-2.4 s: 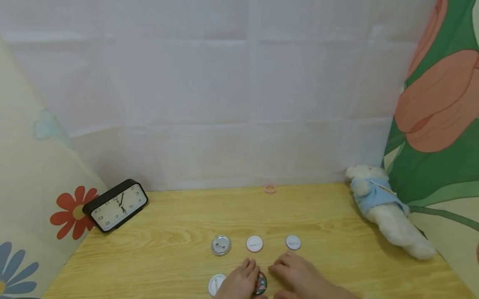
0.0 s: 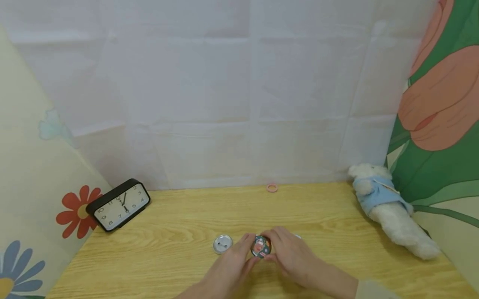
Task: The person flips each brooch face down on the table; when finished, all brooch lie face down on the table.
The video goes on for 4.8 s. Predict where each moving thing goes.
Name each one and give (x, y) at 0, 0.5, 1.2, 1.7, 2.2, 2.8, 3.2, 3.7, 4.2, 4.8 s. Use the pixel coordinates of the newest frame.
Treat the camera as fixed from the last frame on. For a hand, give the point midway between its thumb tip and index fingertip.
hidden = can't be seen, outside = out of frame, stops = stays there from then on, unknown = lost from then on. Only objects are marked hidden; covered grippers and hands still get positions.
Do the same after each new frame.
round brooch with green and pink picture: (260, 247) (258, 237) (259, 234) (259, 239) (257, 240) (257, 245) (258, 261) (259, 277) stops
left hand: (243, 245) (242, 235) (242, 238) (240, 235) (240, 239) (240, 246) (241, 260) (240, 277) (239, 279) (250, 270)
right hand: (246, 243) (245, 234) (245, 231) (248, 238) (243, 231) (242, 243) (243, 260) (242, 276) (240, 276) (250, 268)

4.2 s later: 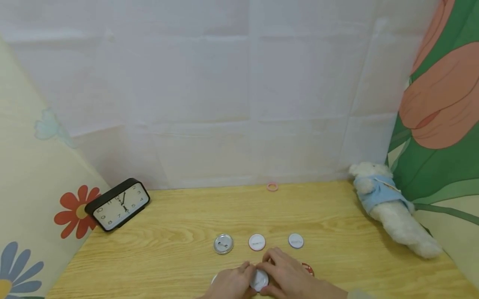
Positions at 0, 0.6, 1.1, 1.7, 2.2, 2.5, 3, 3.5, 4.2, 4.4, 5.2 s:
round brooch with red picture: (307, 271) (307, 271) (307, 271) (305, 277) (303, 277) (303, 277) (304, 273) (301, 253) (301, 237) stops
left hand: (240, 279) (251, 270) (274, 274) (277, 276) (281, 273) (281, 272) (282, 270) (281, 252) (276, 234) stops
right hand: (241, 276) (250, 268) (277, 269) (282, 275) (282, 273) (283, 274) (283, 272) (280, 249) (280, 234) (280, 234) (284, 236)

